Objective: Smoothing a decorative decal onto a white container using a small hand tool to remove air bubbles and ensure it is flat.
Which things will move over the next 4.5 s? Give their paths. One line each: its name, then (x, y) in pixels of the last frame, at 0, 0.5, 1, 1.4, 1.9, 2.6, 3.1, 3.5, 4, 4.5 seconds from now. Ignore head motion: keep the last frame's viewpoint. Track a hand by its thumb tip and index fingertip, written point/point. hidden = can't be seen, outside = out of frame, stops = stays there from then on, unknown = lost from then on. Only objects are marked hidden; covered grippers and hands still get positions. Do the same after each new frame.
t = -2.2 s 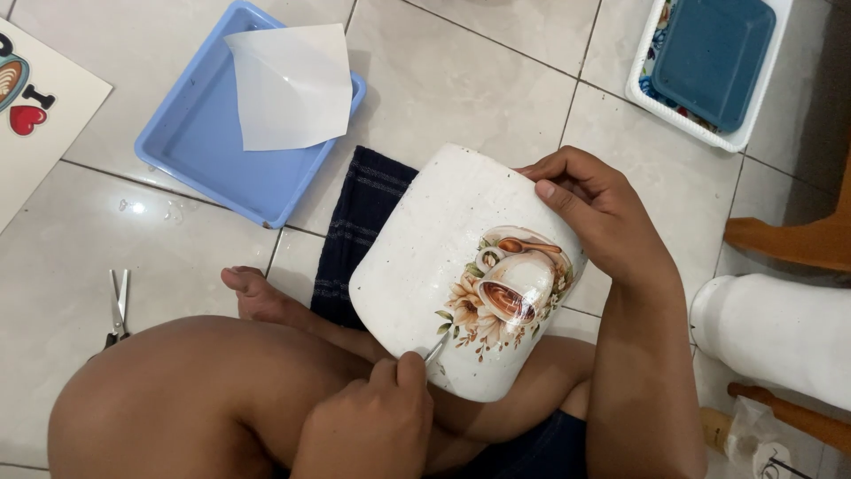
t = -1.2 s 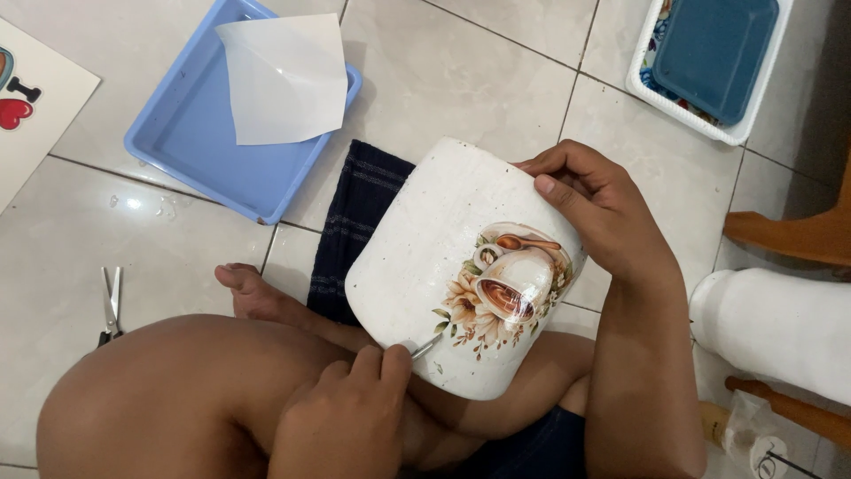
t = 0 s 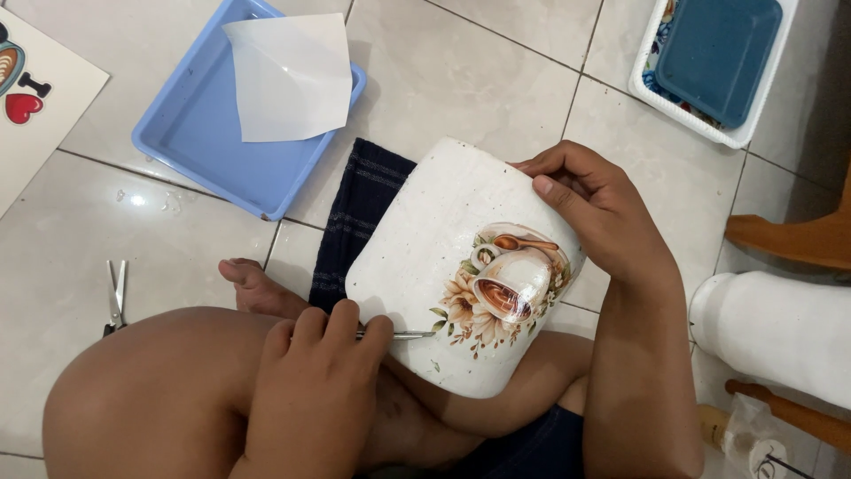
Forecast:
white container with coffee cup decal: (463, 266) (462, 266) (487, 242) (512, 233) stops
slim metal hand tool: (396, 335) (391, 333) (412, 316) (438, 279) (458, 209) (462, 223) stops
left hand: (360, 355)/(378, 330) (350, 353)/(367, 332) (412, 337)/(391, 357) (431, 300)/(412, 319) (432, 214)/(490, 223) (465, 211)/(470, 232) (470, 215)/(471, 234) (466, 215)/(470, 233) (466, 218)/(471, 233) (464, 220)/(463, 233)
right hand: (536, 180)/(523, 178) (537, 180)/(525, 178) (565, 152)/(557, 163) (574, 141)/(575, 159) (572, 148)/(549, 140) stops

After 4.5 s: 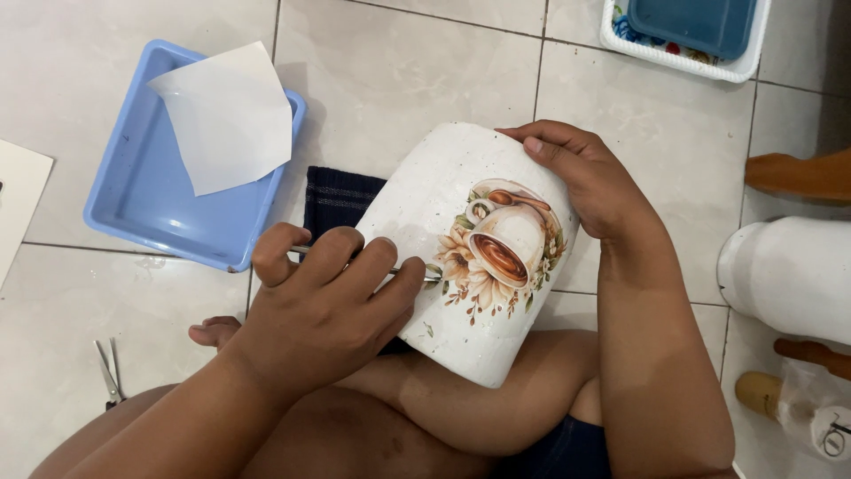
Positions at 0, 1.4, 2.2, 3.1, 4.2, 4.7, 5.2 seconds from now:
slim metal hand tool: (394, 271) (353, 242) (348, 237) (411, 355) (383, 355) (331, 314) (194, 184)
left hand: (394, 263)/(398, 277) (346, 257)/(334, 245) (381, 289)/(326, 276) (382, 332)/(418, 317) (358, 343)/(410, 309) (332, 314)/(359, 295) (212, 221)/(198, 212)
right hand: (523, 143)/(503, 139) (523, 138)/(496, 122) (644, 90)/(605, 88) (558, 373)/(555, 400) (386, 382)/(393, 390) (396, 382)/(386, 340) (464, 333)/(442, 284)

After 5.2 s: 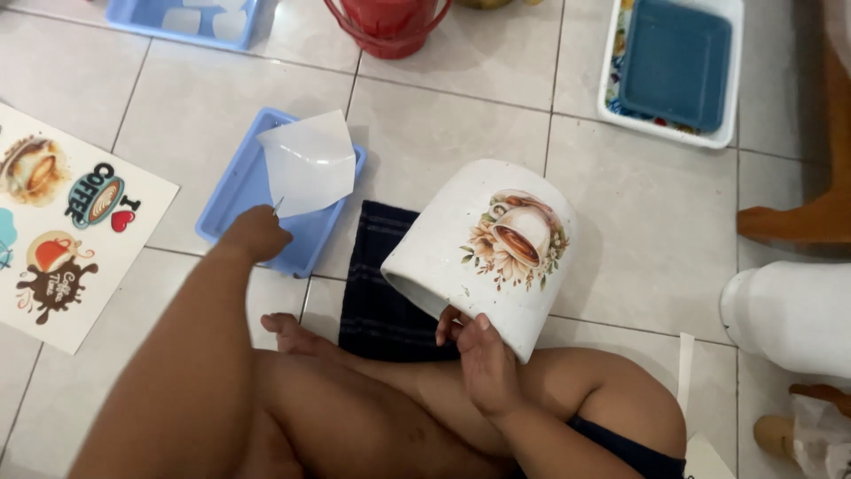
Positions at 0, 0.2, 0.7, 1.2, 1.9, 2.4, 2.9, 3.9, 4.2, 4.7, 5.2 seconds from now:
white container with coffee cup decal: (484, 253) (475, 250) (482, 250) (488, 251) (483, 248) (483, 247) (490, 247) (438, 273) (448, 270) stops
slim metal hand tool: (277, 208) (294, 211) (296, 207) (466, 239) (498, 282) (488, 282) (433, 190) (449, 277) (461, 299) (467, 303) (469, 304)
left hand: (287, 236)/(275, 230) (277, 237)/(284, 239) (280, 231)/(289, 236) (456, 261)/(477, 283) (477, 293)/(473, 305) (460, 290)/(467, 301) (428, 211)/(412, 216) (428, 296)/(429, 281) (420, 329)/(438, 293) (423, 331)/(440, 301) (426, 333)/(442, 300)
right hand: (483, 313)/(467, 279) (476, 314)/(472, 284) (485, 321)/(484, 279) (480, 320)/(474, 340) (477, 321)/(465, 291) (484, 318)/(473, 285) (481, 315)/(483, 267) (516, 271)/(476, 264) (524, 303)/(526, 245) (505, 293)/(519, 246) (501, 290)/(515, 247)

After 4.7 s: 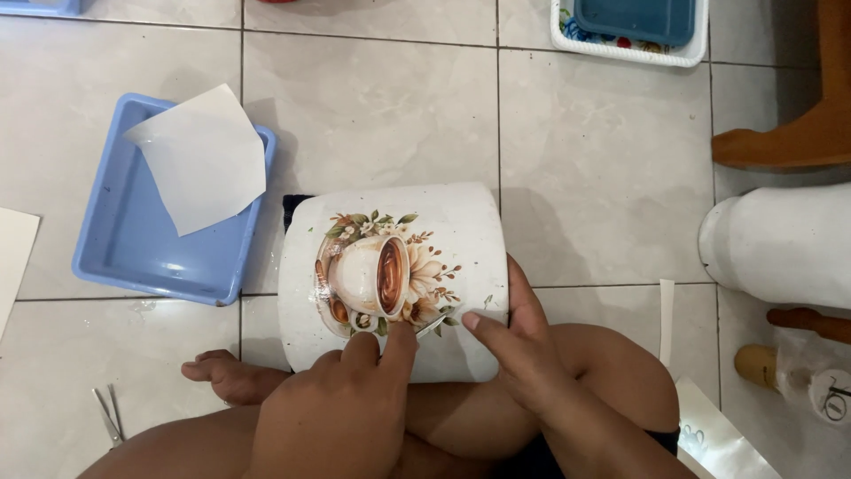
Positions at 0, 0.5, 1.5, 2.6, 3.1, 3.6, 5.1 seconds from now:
slim metal hand tool: (424, 331) (427, 333) (426, 332) (423, 331) (419, 333) (416, 335) (406, 339)
left hand: (375, 377)/(390, 337) (379, 379)/(392, 335) (379, 378)/(392, 333) (378, 378)/(387, 340) (373, 380)/(386, 334) (365, 382)/(376, 357) (354, 376)/(363, 368)
right hand: (468, 313)/(478, 244) (462, 308)/(474, 246) (468, 311)/(477, 244) (467, 310)/(476, 245) (467, 309)/(476, 245) (468, 310)/(477, 246) (495, 322)/(474, 240)

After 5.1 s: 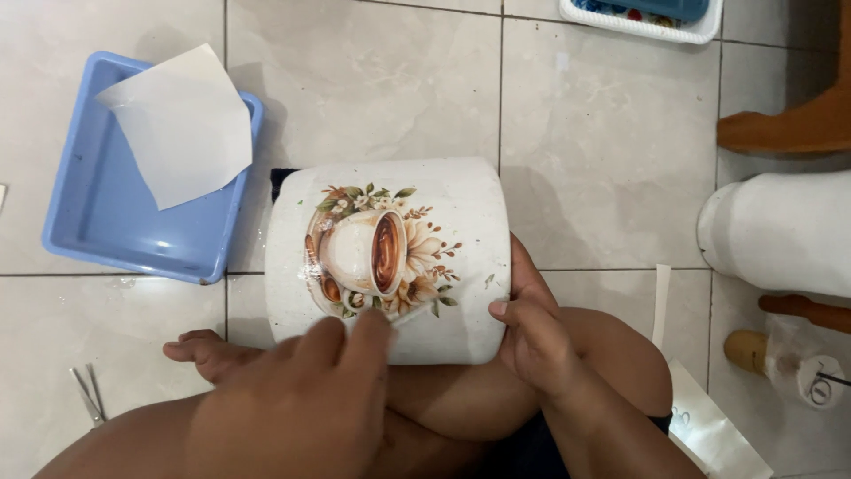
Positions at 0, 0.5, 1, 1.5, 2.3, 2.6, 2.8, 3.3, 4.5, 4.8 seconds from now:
slim metal hand tool: (402, 321) (392, 304) (426, 312) (423, 311) (424, 312) (422, 309) (422, 306) (378, 279) (399, 298) (412, 305)
left hand: (345, 359)/(355, 350) (338, 341)/(353, 323) (370, 353)/(387, 324) (367, 350)/(385, 325) (370, 353)/(387, 322) (372, 347)/(385, 322) (370, 342)/(383, 316) (344, 306)/(341, 309) (353, 334)/(357, 328) (359, 349)/(368, 336)
right hand: (495, 304)/(474, 219) (487, 295)/(479, 220) (490, 293)/(476, 218) (490, 294)/(473, 219) (491, 296)/(473, 220) (488, 294)/(474, 220) (485, 291)/(473, 219) (468, 295)/(465, 269) (466, 292)/(466, 291) (460, 293)/(458, 289)

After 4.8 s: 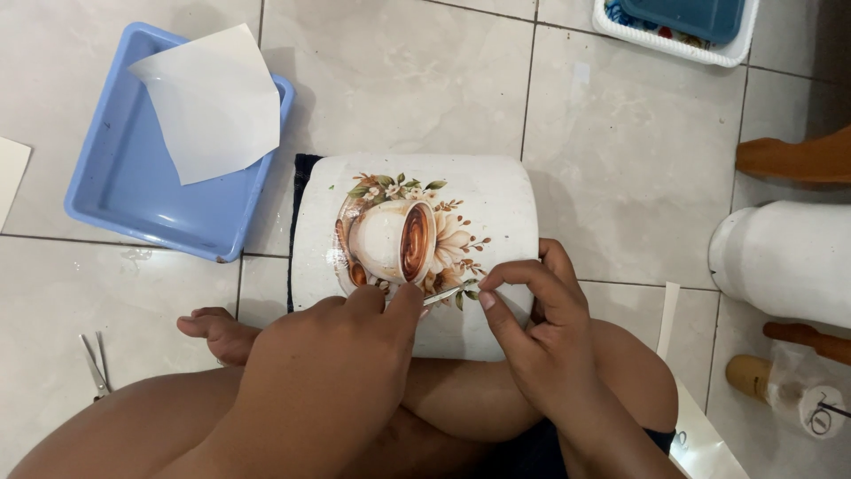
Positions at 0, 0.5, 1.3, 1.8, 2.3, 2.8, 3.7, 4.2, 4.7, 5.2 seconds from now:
white container with coffee cup decal: (415, 254) (414, 255) (414, 255) (414, 255) (415, 255) (413, 255) (414, 255) (413, 255) (414, 256) (435, 256)
slim metal hand tool: (433, 299) (437, 301) (433, 303) (433, 303) (435, 304) (434, 299) (441, 305) (448, 304) (436, 296) (348, 216)
left hand: (379, 338)/(388, 326) (386, 339)/(399, 319) (375, 343)/(391, 329) (374, 347)/(389, 327) (381, 339)/(391, 335) (394, 329)/(387, 333) (392, 340)/(402, 325) (397, 335)/(409, 323) (392, 331)/(390, 324) (340, 243)/(324, 255)
right hand: (484, 291)/(483, 287) (484, 292)/(484, 288) (485, 291)/(484, 289) (485, 291)/(485, 290) (487, 291)/(486, 290) (494, 293)/(509, 278) (498, 285)/(518, 274) (496, 284)/(518, 272) (525, 280)/(559, 252) (517, 257)/(475, 218)

